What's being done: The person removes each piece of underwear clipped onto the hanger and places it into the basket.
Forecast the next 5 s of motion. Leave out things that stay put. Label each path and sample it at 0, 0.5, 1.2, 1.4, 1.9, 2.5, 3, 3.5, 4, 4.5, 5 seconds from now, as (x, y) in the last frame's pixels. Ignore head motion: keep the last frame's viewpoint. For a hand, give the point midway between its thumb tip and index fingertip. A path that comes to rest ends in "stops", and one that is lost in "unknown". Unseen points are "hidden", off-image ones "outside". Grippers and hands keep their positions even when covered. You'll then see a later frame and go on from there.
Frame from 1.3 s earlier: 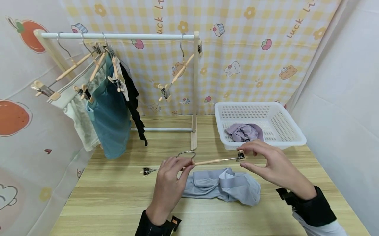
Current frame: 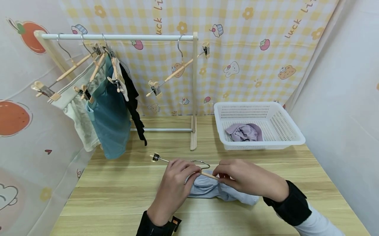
wooden clip hanger: (200, 172) (199, 167) (226, 145) (230, 144) (232, 145) (236, 144) (243, 138) (244, 136) (242, 137) stops
light gray underwear: (218, 188) (218, 188) (218, 188) (218, 188) (227, 182) (233, 187) (235, 141) (245, 110) (239, 132) stops
left hand: (199, 174) (198, 168) (207, 168) (217, 172) (228, 192) (219, 179) (225, 133) (236, 103) (239, 114) (223, 106) (178, 94)
right hand: (214, 182) (218, 175) (240, 158) (244, 158) (246, 159) (251, 157) (258, 154) (258, 152) (256, 153) stops

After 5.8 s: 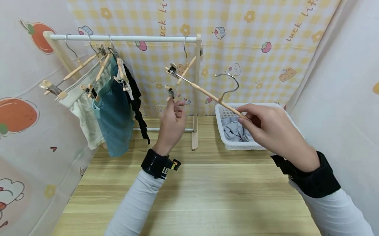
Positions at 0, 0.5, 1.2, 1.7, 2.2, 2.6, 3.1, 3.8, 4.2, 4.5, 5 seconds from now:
wooden clip hanger: (219, 101) (197, 83) (177, 68) (169, 67) (167, 63) (167, 62) (159, 64) (166, 67) stops
wooden clip hanger: (187, 68) (174, 65) stops
left hand: (179, 101) (198, 106) (204, 120) (204, 126) (192, 116) (200, 103) (208, 114) (196, 131) (193, 133) (191, 134) (188, 134)
right hand: (234, 118) (213, 97) (190, 78) (182, 77) (176, 75) (177, 72) (173, 77) (177, 80) (177, 81) (178, 77) (189, 74)

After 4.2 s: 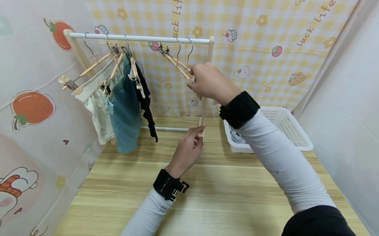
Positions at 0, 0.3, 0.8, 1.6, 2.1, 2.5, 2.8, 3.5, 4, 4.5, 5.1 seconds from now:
wooden clip hanger: (133, 66) (133, 66) (133, 66) (133, 66) (133, 66) (135, 64) (134, 67) (127, 62) (134, 91) (162, 123) (208, 158)
black underwear with cream waistband: (144, 101) (144, 101) (144, 101) (144, 101) (144, 101) (147, 98) (143, 99) (141, 98) (147, 120) (160, 151) (205, 181)
left hand: (202, 133) (200, 133) (196, 134) (165, 99) (134, 55) (130, 70) (127, 78) (116, 73) (126, 98) (146, 131) (186, 158)
right hand: (188, 81) (190, 77) (201, 74) (244, 133) (243, 159) (247, 162) (249, 165) (250, 168) (249, 168) (248, 167) (254, 152)

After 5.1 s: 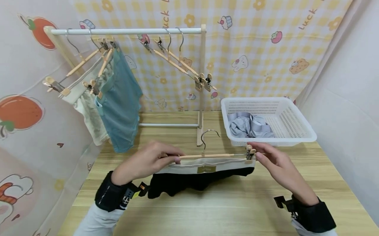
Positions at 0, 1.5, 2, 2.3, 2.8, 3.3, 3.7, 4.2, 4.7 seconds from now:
wooden clip hanger: (203, 156) (221, 152) (221, 152) (221, 152) (225, 152) (233, 159) (237, 157) stops
black underwear with cream waistband: (201, 178) (221, 176) (208, 178) (208, 177) (212, 178) (215, 181) stops
left hand: (180, 158) (197, 154) (196, 154) (196, 154) (200, 155) (207, 160) (204, 154) (200, 153) (199, 154)
right hand: (252, 149) (273, 149) (273, 149) (270, 148) (253, 148) (225, 161) (229, 158) stops

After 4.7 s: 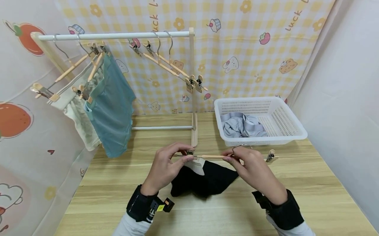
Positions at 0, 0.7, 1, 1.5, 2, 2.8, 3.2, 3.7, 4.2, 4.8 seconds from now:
wooden clip hanger: (230, 157) (229, 156) (224, 154) (221, 153) (213, 156) (204, 154) (193, 150) (190, 151) (187, 153) (185, 154)
black underwear with cream waistband: (204, 179) (203, 183) (203, 183) (203, 183) (203, 183) (203, 183) (203, 183) (194, 183) (198, 182) (199, 188)
left hand: (191, 155) (189, 154) (185, 151) (188, 146) (210, 154) (201, 156) (191, 152) (187, 153) (185, 154) (183, 156)
right hand: (222, 158) (221, 158) (226, 156) (226, 157) (219, 158) (216, 157) (208, 163) (187, 184) (190, 192) (196, 186)

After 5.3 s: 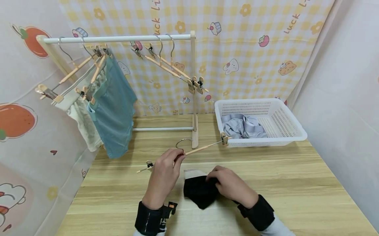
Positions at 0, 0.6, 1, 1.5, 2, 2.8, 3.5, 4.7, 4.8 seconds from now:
wooden clip hanger: (184, 155) (181, 154) (181, 154) (182, 155) (182, 154) (176, 152) (146, 136) (105, 83) (103, 81)
black underwear with cream waistband: (203, 188) (238, 161) (257, 130) (254, 110) (251, 125) stops
left hand: (182, 156) (179, 156) (179, 157) (181, 157) (180, 157) (174, 154) (144, 136) (105, 89) (103, 87)
right hand: (211, 182) (244, 156) (263, 123) (263, 99) (257, 106) (251, 115) (252, 142) (260, 150) (261, 151)

